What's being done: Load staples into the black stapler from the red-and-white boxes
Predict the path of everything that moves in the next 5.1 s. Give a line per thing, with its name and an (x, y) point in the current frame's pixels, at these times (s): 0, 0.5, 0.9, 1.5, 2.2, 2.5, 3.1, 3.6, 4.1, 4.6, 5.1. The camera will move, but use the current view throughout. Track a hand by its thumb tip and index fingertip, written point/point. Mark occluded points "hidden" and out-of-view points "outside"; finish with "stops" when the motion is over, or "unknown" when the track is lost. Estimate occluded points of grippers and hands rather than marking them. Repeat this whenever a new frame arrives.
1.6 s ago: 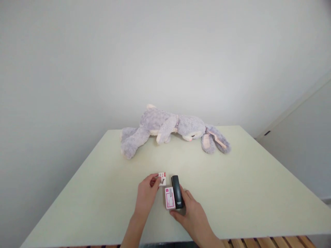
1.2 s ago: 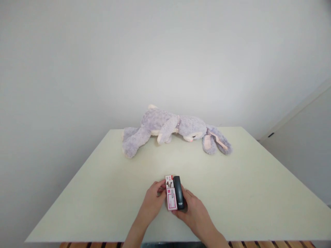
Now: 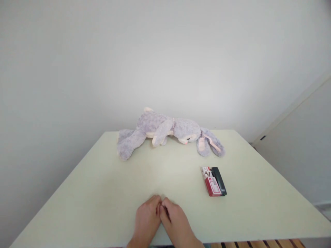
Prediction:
left hand: (158, 204)/(161, 210) (155, 204)/(159, 208) (157, 205)/(162, 208) (157, 210)/(164, 207) (157, 211)/(166, 199) (158, 210)/(166, 198) (158, 208)/(164, 197) (158, 209)/(164, 197) (158, 209)/(164, 197) (157, 209)/(164, 196) (155, 213)/(164, 199)
right hand: (162, 208)/(161, 214) (158, 205)/(156, 210) (158, 208)/(160, 218) (155, 209)/(160, 217) (157, 213)/(161, 218) (158, 210)/(162, 217) (160, 208)/(163, 217) (160, 210)/(162, 218) (161, 210)/(161, 216) (160, 213)/(161, 218) (157, 217)/(161, 222)

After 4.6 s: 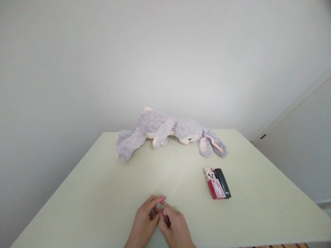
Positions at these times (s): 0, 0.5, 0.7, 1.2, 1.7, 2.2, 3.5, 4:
black stapler: (223, 183) (223, 183) (223, 183) (223, 183) (200, 184) (173, 195) (187, 196) (173, 196)
small white box with a dark picture: (209, 173) (209, 173) (209, 173) (209, 173) (191, 174) (159, 180) stops
red-and-white staple box: (217, 188) (217, 188) (217, 188) (217, 188) (194, 190) (157, 201) (144, 178) (144, 178)
left hand: (159, 214)/(166, 199) (157, 218)/(166, 202) (160, 213)/(165, 202) (194, 192)/(196, 190) (190, 178)/(195, 183) (158, 202)/(155, 191) (160, 207)/(162, 190) (169, 230)/(173, 204)
right hand: (162, 217)/(163, 223) (159, 222)/(164, 227) (161, 218)/(164, 224) (219, 204)/(214, 206) (201, 185)/(197, 185) (172, 198)/(173, 192) (190, 201)/(187, 190) (170, 198)/(172, 192)

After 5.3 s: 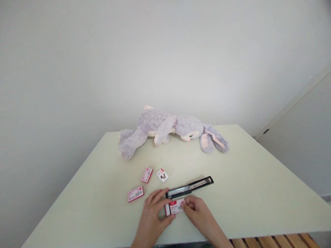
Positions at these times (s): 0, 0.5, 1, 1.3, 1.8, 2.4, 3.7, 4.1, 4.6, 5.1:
black stapler: (186, 189) (186, 188) (185, 187) (185, 188) (184, 188) (179, 187) (182, 184) (179, 178) (166, 182) (140, 191)
small white box with a dark picture: (162, 175) (162, 175) (162, 175) (162, 175) (162, 175) (162, 175) (162, 175) (162, 175) (156, 178) (132, 182)
red-and-white staple box: (175, 207) (172, 205) (172, 205) (171, 206) (178, 203) (179, 203) (141, 198) (154, 195) (159, 196) (132, 199)
red-and-white staple box: (136, 194) (136, 194) (136, 194) (136, 194) (136, 194) (136, 194) (136, 192) (148, 193) hidden hidden
red-and-white staple box: (147, 174) (147, 174) (147, 174) (147, 174) (147, 174) (147, 174) (147, 174) (147, 174) (148, 174) (126, 181)
left hand: (170, 215)/(173, 203) (168, 213)/(171, 201) (169, 213)/(171, 198) (168, 213)/(171, 202) (171, 207)/(170, 211) (177, 211)/(174, 196) (142, 196)/(138, 181) (154, 194)/(151, 183) (158, 190)/(155, 176) (133, 197)/(131, 181)
right hand: (181, 201)/(183, 210) (182, 196)/(180, 193) (170, 201)/(168, 202) (179, 212)/(175, 211) (190, 203)/(191, 209) (189, 183)/(190, 180) (184, 188)/(187, 186) (176, 174)/(179, 173) (164, 180)/(166, 182) (141, 196)/(140, 191)

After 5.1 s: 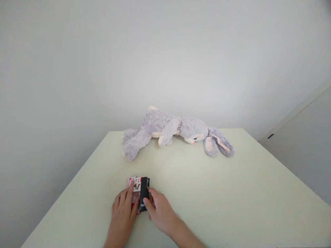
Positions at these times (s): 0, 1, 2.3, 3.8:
black stapler: (144, 194) (137, 192) stops
small white box with a dark picture: (137, 184) (130, 181) stops
red-and-white staple box: (136, 201) (128, 200) stops
red-and-white staple box: (130, 183) (124, 182) stops
left hand: (137, 198)/(135, 182) (177, 203)/(176, 185) stops

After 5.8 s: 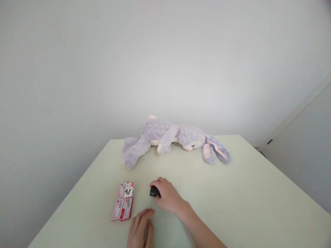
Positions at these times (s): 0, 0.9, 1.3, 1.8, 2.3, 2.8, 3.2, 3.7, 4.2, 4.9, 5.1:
black stapler: (155, 191) (180, 186) (180, 186) (180, 186) (180, 186) (180, 186) (180, 186) (180, 186) (181, 196) (184, 194) (184, 194)
red-and-white staple box: (127, 209) (143, 216) (150, 218) (184, 209) (176, 211) (178, 211) (189, 208) (182, 210) stops
right hand: (159, 198)/(150, 188) (210, 184)/(201, 175) (191, 215)/(186, 216) (191, 203)/(196, 214) (182, 210)/(180, 213) (187, 208)/(185, 210) (199, 214)/(193, 204) (189, 209)/(184, 207) (178, 197)/(175, 200) (183, 200)/(180, 197) (183, 205)/(179, 201)

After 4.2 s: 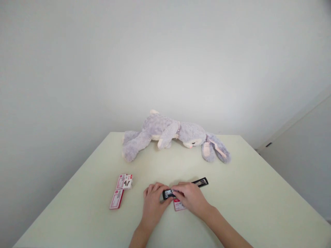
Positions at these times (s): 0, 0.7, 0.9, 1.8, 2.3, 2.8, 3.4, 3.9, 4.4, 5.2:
black stapler: (178, 191) (181, 189) (182, 189) (179, 186) (180, 196) (178, 196) (178, 196) (179, 198) stops
red-and-white staple box: (179, 205) (179, 205) (179, 205) (183, 208) (172, 201) (170, 201) (170, 201) hidden hidden hidden
red-and-white staple box: (116, 199) (116, 199) (116, 199) (116, 199) (116, 199) (117, 198) (160, 200) (172, 207) (170, 206) hidden
red-and-white staple box: (121, 182) (121, 182) (121, 182) (121, 182) (121, 182) (121, 182) (121, 182) (121, 182) (118, 198) (172, 206)
left hand: (171, 197)/(171, 191) (171, 198)/(171, 191) (170, 197)/(171, 190) (170, 210)/(182, 203) (167, 213)/(173, 186) (122, 197)/(108, 189) (157, 210)/(164, 191) (164, 203)/(167, 184) (118, 204)/(121, 189) (162, 209)/(164, 186)
right hand: (175, 191)/(172, 194) (180, 195)/(177, 192) (179, 200)/(176, 195) (183, 193)/(180, 188) (181, 197)/(179, 188) (178, 198)/(178, 187) (178, 199)/(178, 188) (179, 201)/(179, 192) (179, 200)/(179, 191) (183, 205)/(183, 194)

